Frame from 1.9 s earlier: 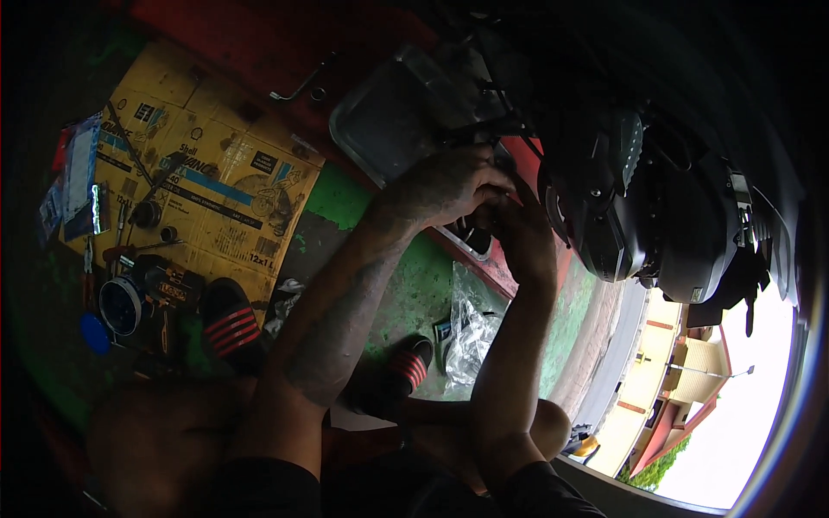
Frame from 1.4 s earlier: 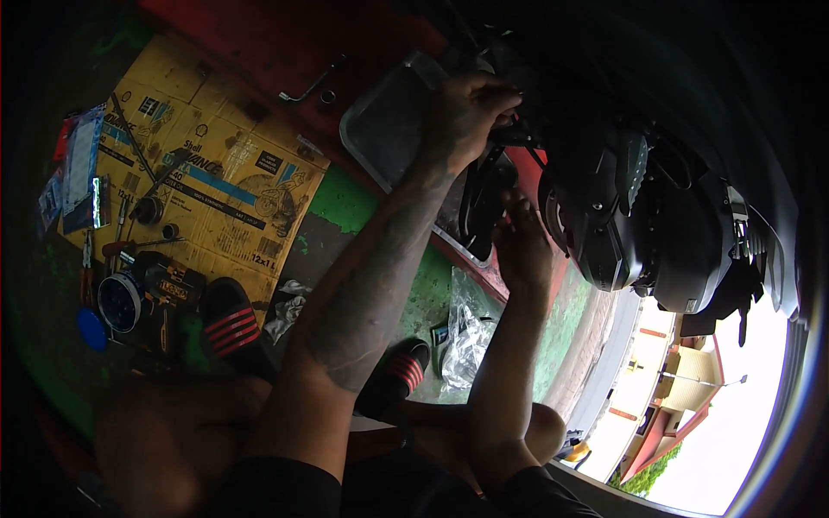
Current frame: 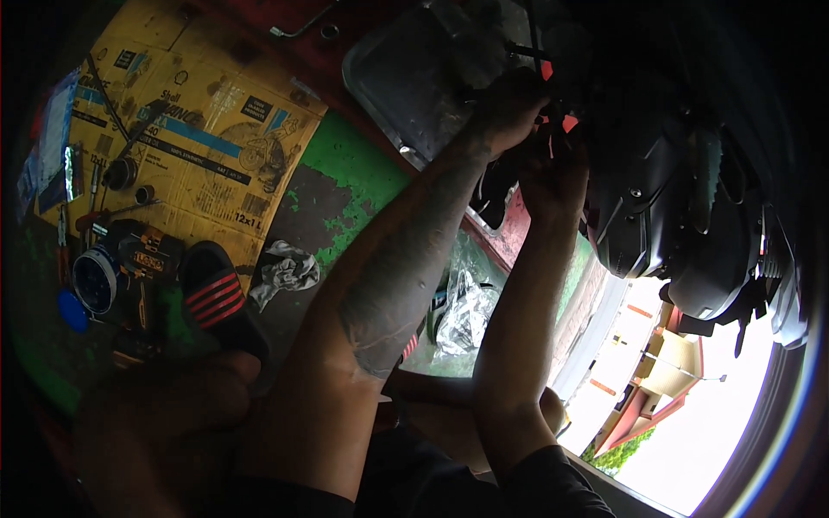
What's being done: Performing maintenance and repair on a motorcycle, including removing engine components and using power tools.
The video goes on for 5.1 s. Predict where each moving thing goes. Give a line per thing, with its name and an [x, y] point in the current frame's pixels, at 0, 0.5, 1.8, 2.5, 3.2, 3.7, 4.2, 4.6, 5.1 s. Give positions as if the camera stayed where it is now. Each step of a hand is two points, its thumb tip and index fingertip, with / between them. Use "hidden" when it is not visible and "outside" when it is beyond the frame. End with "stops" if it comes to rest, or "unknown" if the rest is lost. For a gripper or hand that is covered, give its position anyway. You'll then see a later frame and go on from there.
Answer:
left hand: [556, 98]/[550, 96] [587, 127]/[570, 94] [555, 205]/[561, 188] [387, 180]/[333, 150] [43, 242]/[46, 251] [106, 314]/[102, 315] [115, 203]/[108, 217] [71, 212]/[65, 210] [75, 278]/[71, 271]
right hand: [574, 132]/[559, 116] [580, 120]/[563, 101] [570, 190]/[561, 163] [543, 188]/[526, 173] [522, 181]/[511, 163] [502, 177]/[487, 155] [475, 172]/[459, 173] [458, 179]/[445, 179] [410, 182]/[397, 169]

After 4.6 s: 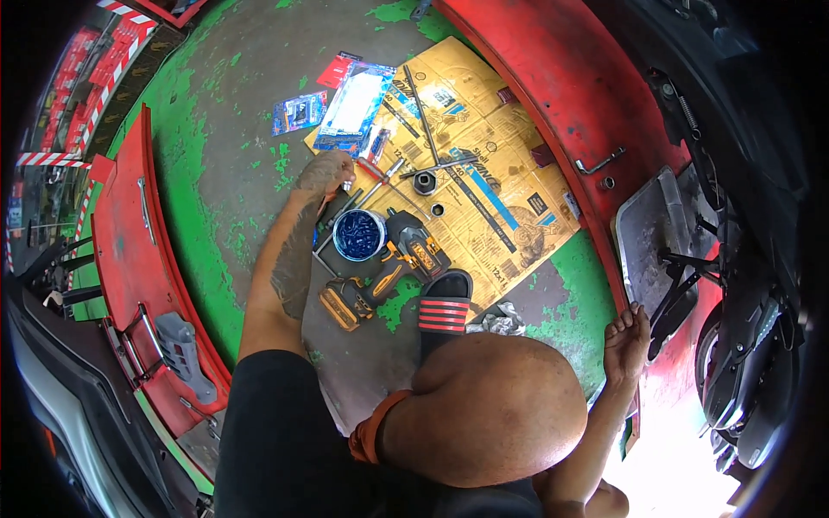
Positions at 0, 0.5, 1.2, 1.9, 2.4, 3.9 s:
orange and black cordless impact wrench: [402, 259] [402, 259] [395, 246] [306, 394] outside [656, 475]
long steel socket extension: [342, 210] [334, 202] [540, 335] [705, 471] [715, 498] hidden
left hand: [349, 173]/[341, 166] [322, 217]/[319, 209] [389, 280]/[376, 264] outside/[641, 260] unknown
right hand: [645, 311]/[638, 308] [621, 301]/[615, 290] [568, 307]/[542, 310] unknown

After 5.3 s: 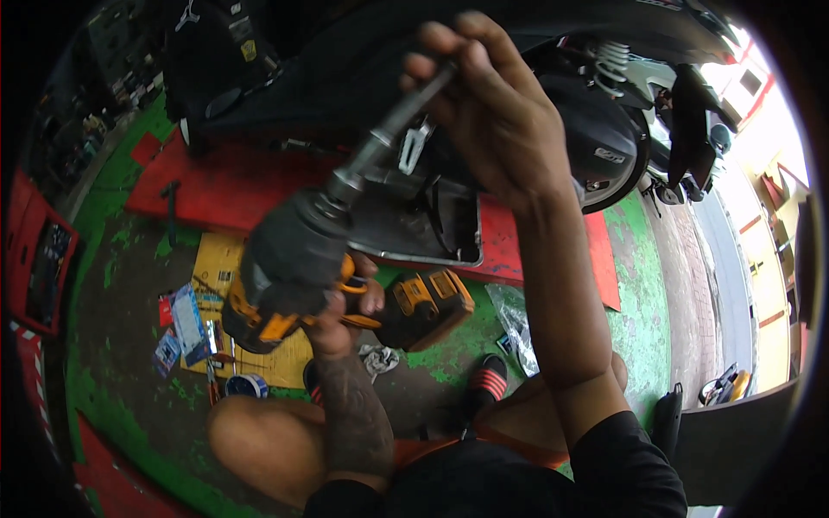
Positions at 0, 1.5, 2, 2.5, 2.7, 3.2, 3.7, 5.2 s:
orange and black cordless impact wrench: [308, 278] [379, 258] [380, 238] [380, 231] [386, 229] [406, 226] [408, 209] [380, 200]
silver folding passenger footpeg: [413, 148] [413, 148] [413, 148] [413, 148] [413, 148] [429, 128] [440, 127] [440, 127]
left hand: [333, 300]/[346, 255] [382, 278]/[381, 264] [392, 255]/[392, 239] [405, 249]/[398, 233] [406, 246]/[396, 231] [418, 260]/[405, 241] [421, 249]/[405, 241] [415, 214]/[396, 202]
right hand: [478, 46]/[453, 27] [400, 131]/[406, 120] [423, 146]/[409, 134] [428, 166]/[434, 137] [423, 176]/[462, 120] [459, 144]/[461, 128] [472, 163]/[465, 167] [416, 133]/[388, 132]

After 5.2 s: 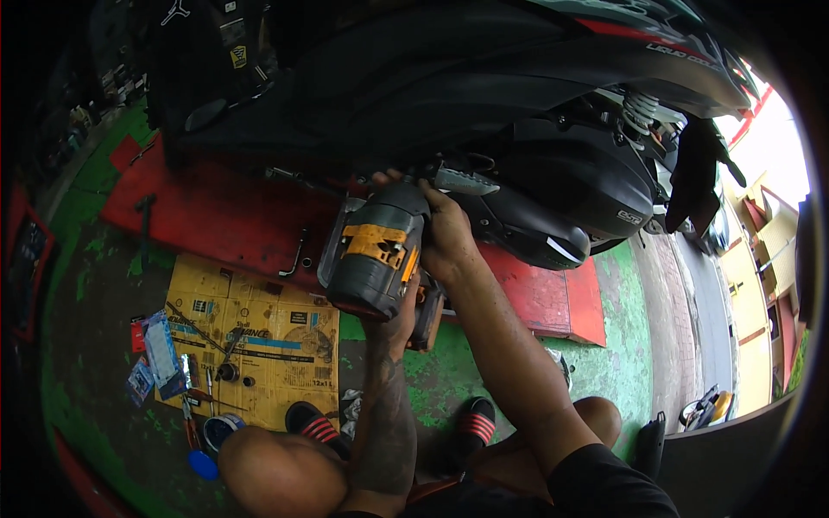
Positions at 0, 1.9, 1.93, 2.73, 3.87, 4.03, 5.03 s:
orange and black cordless impact wrench: [380, 253] [484, 333] [485, 332] [482, 372] [495, 284] [489, 284] [548, 314]
long steel socket extension: hidden [498, 250] [499, 249] [494, 265] [492, 195] [491, 195] [543, 227]
left hand: [417, 270]/[396, 253] [477, 332]/[452, 296] [482, 334]/[453, 295] [503, 343]/[464, 288] [513, 314]/[449, 249] [511, 312]/[459, 253] [556, 334]/[520, 275]
right hand: [425, 178]/[393, 174] [506, 260]/[480, 264] [507, 260]/[481, 263] [492, 285]/[476, 296] [505, 197]/[477, 202] [504, 195]/[476, 200] [559, 229]/[537, 235]

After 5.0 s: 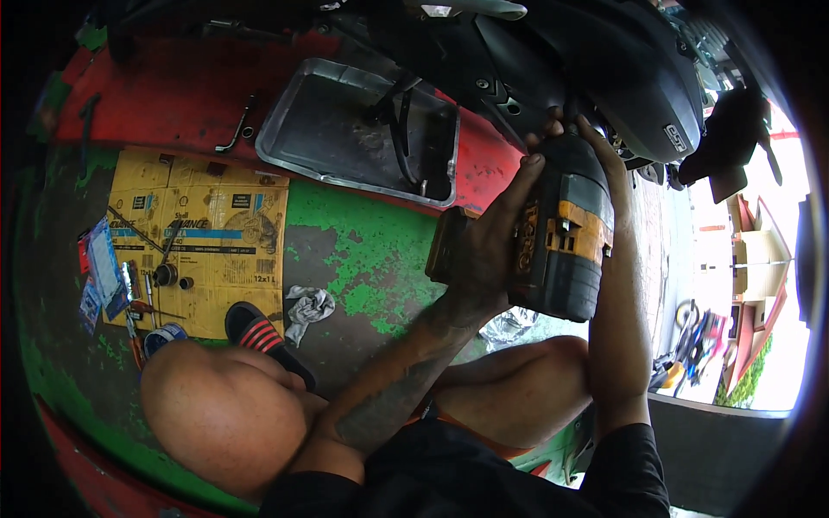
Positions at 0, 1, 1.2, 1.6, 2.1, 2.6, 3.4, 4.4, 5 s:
orange and black cordless impact wrench: [557, 227] [568, 222] [560, 225] [592, 285] [603, 270] [607, 258] [560, 316] [559, 280] [558, 279]
long steel socket extension: [570, 107] [580, 104] [580, 112] [615, 171] [619, 160] [619, 155] [588, 221] [579, 193] [578, 191]
left hand: [562, 256]/[529, 162] [578, 242]/[548, 157] [568, 267]/[544, 181] [579, 291]/[604, 238] [591, 274]/[614, 223] [596, 265]/[617, 211] [546, 320]/[572, 279] [549, 289]/[570, 244] [545, 287]/[561, 239]
right hand: [588, 119]/[556, 117] [597, 109]/[560, 101] [590, 123]/[562, 115] [626, 194]/[597, 183] [632, 181]/[609, 179] [631, 170]/[602, 162] [590, 234]/[570, 230] [581, 201]/[557, 199] [581, 203]/[561, 196]

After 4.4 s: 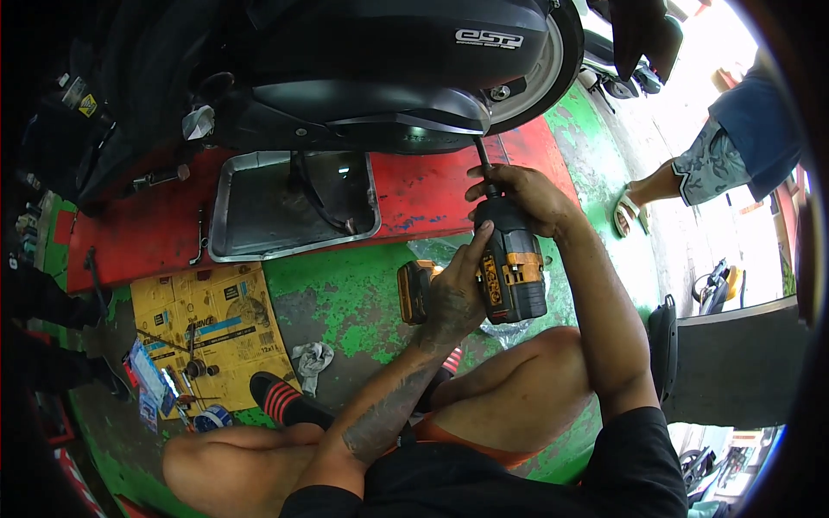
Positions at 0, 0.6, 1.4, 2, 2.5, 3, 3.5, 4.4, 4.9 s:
orange and black cordless impact wrench: [503, 262] [503, 260] [439, 279] [440, 267] [446, 263] [445, 262] [387, 283] [360, 260] [366, 250]
long steel socket extension: [483, 161] [483, 160] [427, 181] [424, 174] [427, 175] [423, 173] [337, 190] [323, 169] [328, 160]
left hand: [497, 274]/[485, 222] [498, 273]/[481, 219] [422, 292]/[439, 246] [420, 268]/[443, 236] [421, 260]/[447, 230] [425, 265]/[431, 227] [390, 286]/[356, 254] [371, 270]/[318, 228] [367, 256]/[332, 223]
right hand: [492, 168]/[473, 178] [491, 170]/[475, 172] [425, 198]/[424, 203] [432, 188]/[427, 192] [430, 177]/[431, 184] [434, 176]/[430, 181] [343, 199]/[345, 216] [334, 176]/[329, 186] [336, 168]/[332, 176]

